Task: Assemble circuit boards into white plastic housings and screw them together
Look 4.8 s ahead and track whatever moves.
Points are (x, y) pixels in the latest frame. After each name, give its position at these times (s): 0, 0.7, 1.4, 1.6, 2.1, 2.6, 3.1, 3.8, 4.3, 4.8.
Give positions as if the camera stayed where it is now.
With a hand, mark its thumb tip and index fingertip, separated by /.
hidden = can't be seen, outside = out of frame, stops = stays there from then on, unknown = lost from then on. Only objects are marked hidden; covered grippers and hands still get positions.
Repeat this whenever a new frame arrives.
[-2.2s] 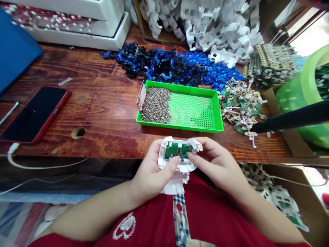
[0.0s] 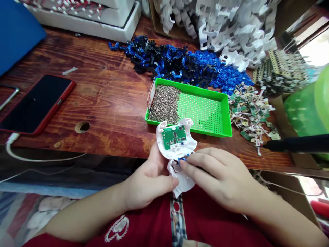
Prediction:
white plastic housing with green circuit board: (177, 154) (179, 155) (180, 155) (179, 155) (177, 151) (181, 152) (181, 153) (184, 110) (190, 107) (190, 107)
small blue plastic insert: (183, 160) (181, 162) (181, 161) (180, 161) (178, 159) (181, 162) (180, 162) (180, 117) (185, 113) (185, 113)
small green circuit board with wire: hidden hidden hidden hidden hidden hidden hidden hidden (262, 143) (287, 138)
left hand: (182, 181)/(179, 141) (189, 181)/(189, 145) (187, 181)/(187, 146) (190, 182)/(185, 146) (188, 166)/(181, 139) (194, 169)/(187, 142) (193, 165)/(188, 145) (206, 111)/(209, 108) (204, 115)/(202, 113) (205, 152)/(232, 125)
right hand: (193, 176)/(181, 167) (190, 174)/(185, 163) (187, 172)/(185, 163) (188, 179)/(182, 166) (188, 178)/(182, 162) (198, 186)/(195, 172) (206, 187)/(204, 178) (263, 156)/(272, 152) (258, 143)/(259, 142) (301, 146)/(297, 143)

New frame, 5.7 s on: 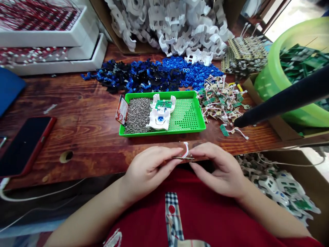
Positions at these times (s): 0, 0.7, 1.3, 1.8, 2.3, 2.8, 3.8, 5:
small green circuit board with wire: (185, 158) (174, 155) (181, 149) (192, 137) (176, 148) (168, 163) stops
black plastic bracket: hidden hidden hidden (130, 129) (166, 163) (166, 167) stops
left hand: (175, 164)/(187, 152) (166, 162)/(172, 156) (122, 93)/(128, 92) (126, 132)/(129, 123) (167, 170)/(164, 164) (168, 170)/(167, 166) (163, 169)/(171, 157) (169, 168)/(170, 166)
right hand: (195, 168)/(192, 156) (186, 160)/(181, 156) (190, 157)/(185, 151) (194, 149)/(195, 134) (184, 158)/(180, 148) (179, 171)/(172, 164) (177, 170)/(168, 163) (174, 169)/(169, 165)

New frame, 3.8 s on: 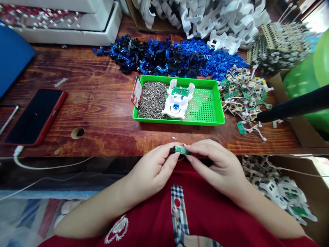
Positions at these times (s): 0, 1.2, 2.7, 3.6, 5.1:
small green circuit board with wire: (180, 150) (181, 151) (180, 140) (183, 87) (186, 101)
black plastic bracket: (178, 153) (179, 154) (180, 145) (184, 92) (187, 106)
left hand: (179, 157)/(186, 147) (183, 157)/(183, 156) (180, 143)/(181, 142) (172, 118)/(171, 112) (180, 114)/(179, 116)
right hand: (192, 160)/(186, 151) (189, 159)/(184, 154) (185, 157)/(184, 140) (180, 94)/(183, 81) (192, 113)/(190, 99)

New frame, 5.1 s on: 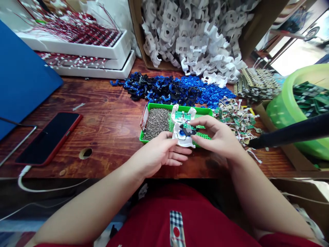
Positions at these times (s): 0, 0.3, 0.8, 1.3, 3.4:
white plastic housing with green circuit board: (183, 126) (178, 145) (180, 157) (176, 158) (175, 170)
small green circuit board with wire: (188, 127) (185, 150) (179, 167) (170, 169) (175, 177)
black plastic bracket: (189, 132) (185, 157) (180, 176) (174, 176) (175, 182)
black electric screwdriver: (293, 133) (293, 133) (293, 133) (293, 133) (266, 100)
left hand: (183, 139)/(182, 139) (178, 160)/(175, 148) (178, 179)/(179, 153) (175, 172)/(177, 154) (184, 182)/(182, 168)
right hand: (194, 138)/(191, 126) (192, 166)/(188, 147) (191, 183)/(182, 166) (187, 187)/(175, 170) (252, 101)/(243, 93)

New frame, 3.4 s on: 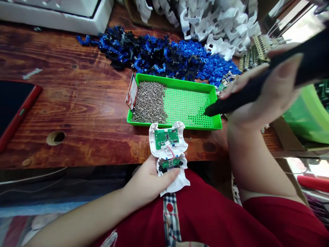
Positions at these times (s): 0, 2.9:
right hand: (304, 61)/(277, 55) (262, 72)/(255, 69)

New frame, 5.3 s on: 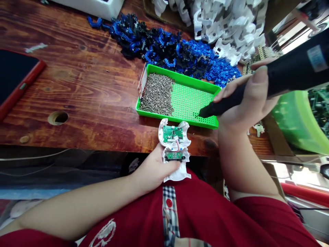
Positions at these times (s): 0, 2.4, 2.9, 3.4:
black electric screwdriver: (278, 78) hidden (242, 169) (277, 87)

